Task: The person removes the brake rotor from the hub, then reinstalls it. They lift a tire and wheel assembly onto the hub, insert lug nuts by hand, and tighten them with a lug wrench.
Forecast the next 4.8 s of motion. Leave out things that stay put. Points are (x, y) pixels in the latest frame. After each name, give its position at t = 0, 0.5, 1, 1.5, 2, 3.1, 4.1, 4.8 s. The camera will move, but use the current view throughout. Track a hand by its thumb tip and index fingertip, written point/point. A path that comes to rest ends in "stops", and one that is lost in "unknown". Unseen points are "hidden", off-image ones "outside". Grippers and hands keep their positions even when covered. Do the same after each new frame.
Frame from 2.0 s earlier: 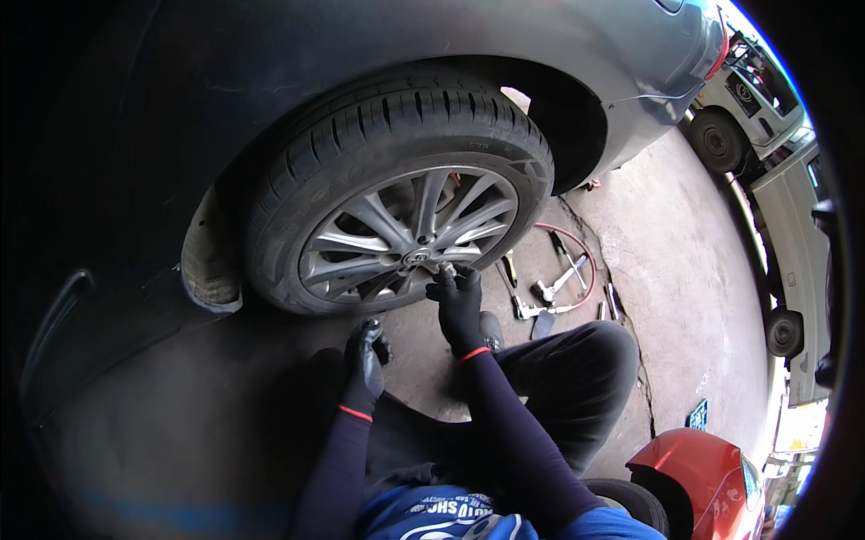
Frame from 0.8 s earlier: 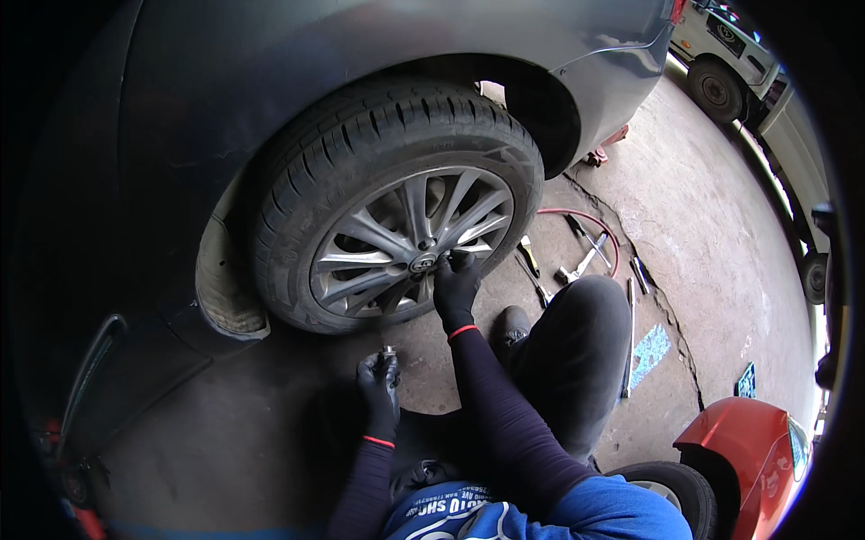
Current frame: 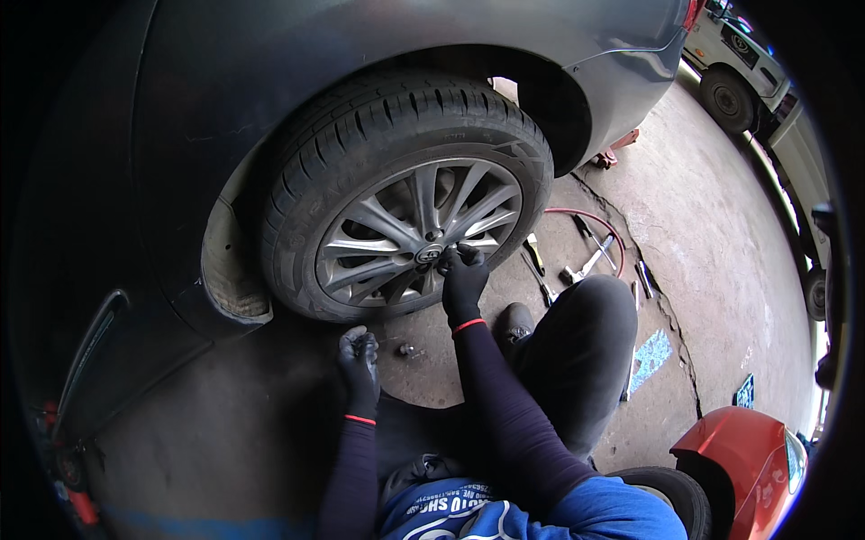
chrome lug nut: (404, 350) (404, 350) (400, 324) (401, 337) (391, 342) (277, 165) (284, 169) (281, 171)
left hand: (371, 341)/(365, 330) (387, 345)/(380, 336) (402, 356)/(399, 346) (398, 356)/(391, 352) (395, 359)/(388, 353) (299, 161)/(277, 140) (297, 170)/(279, 144) (296, 172)/(278, 147)

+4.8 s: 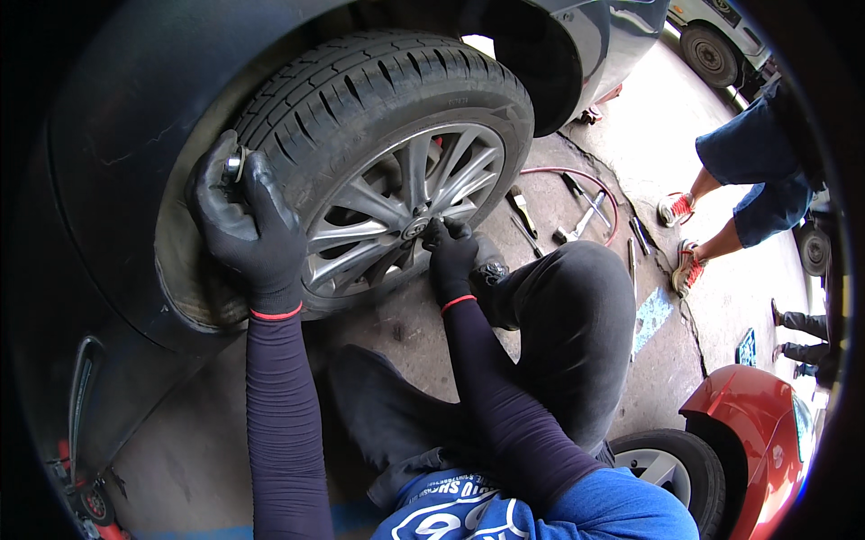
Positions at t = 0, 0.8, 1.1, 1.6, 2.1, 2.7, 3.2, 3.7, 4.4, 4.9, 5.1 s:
chrome lug nut: (235, 165) (236, 163) (235, 164) (237, 163) (236, 164) (229, 169) (383, 287) (378, 294) (395, 237) stops
left hand: (253, 162)/(229, 138) (256, 161)/(232, 139) (256, 160)/(232, 138) (258, 160)/(232, 137) (255, 162)/(230, 141) (252, 165)/(224, 148) (388, 291)/(376, 250) (392, 308)/(367, 270) (270, 176)/(242, 160) (268, 177)/(243, 168) (274, 177)/(243, 167)
right hand: (436, 219)/(438, 221) (443, 214)/(439, 221) (436, 218)/(437, 219) (441, 215)/(433, 225) (431, 222)/(432, 226) (446, 219)/(435, 230) (411, 244)/(406, 260) (388, 290)/(384, 290) (387, 238)/(397, 235) (398, 231)/(401, 234) (385, 237)/(393, 239)

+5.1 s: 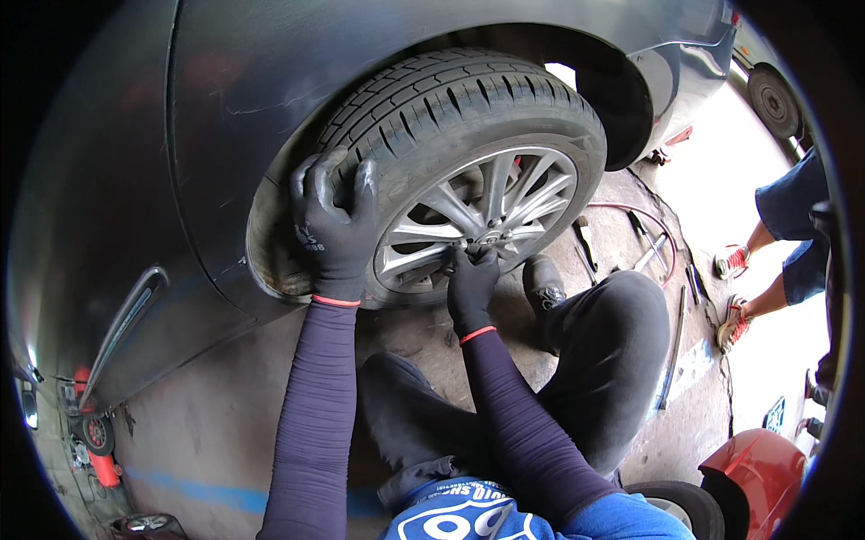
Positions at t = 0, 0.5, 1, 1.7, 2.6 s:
left hand: (370, 168)/(343, 153) (370, 169)/(344, 154) (370, 170)/(344, 155) (360, 170)/(338, 156) (350, 340)/(362, 339)
right hand: (457, 244)/(465, 246) (455, 249)/(461, 248) (465, 247)/(468, 248) (466, 244)/(460, 251) (446, 396)/(451, 367)

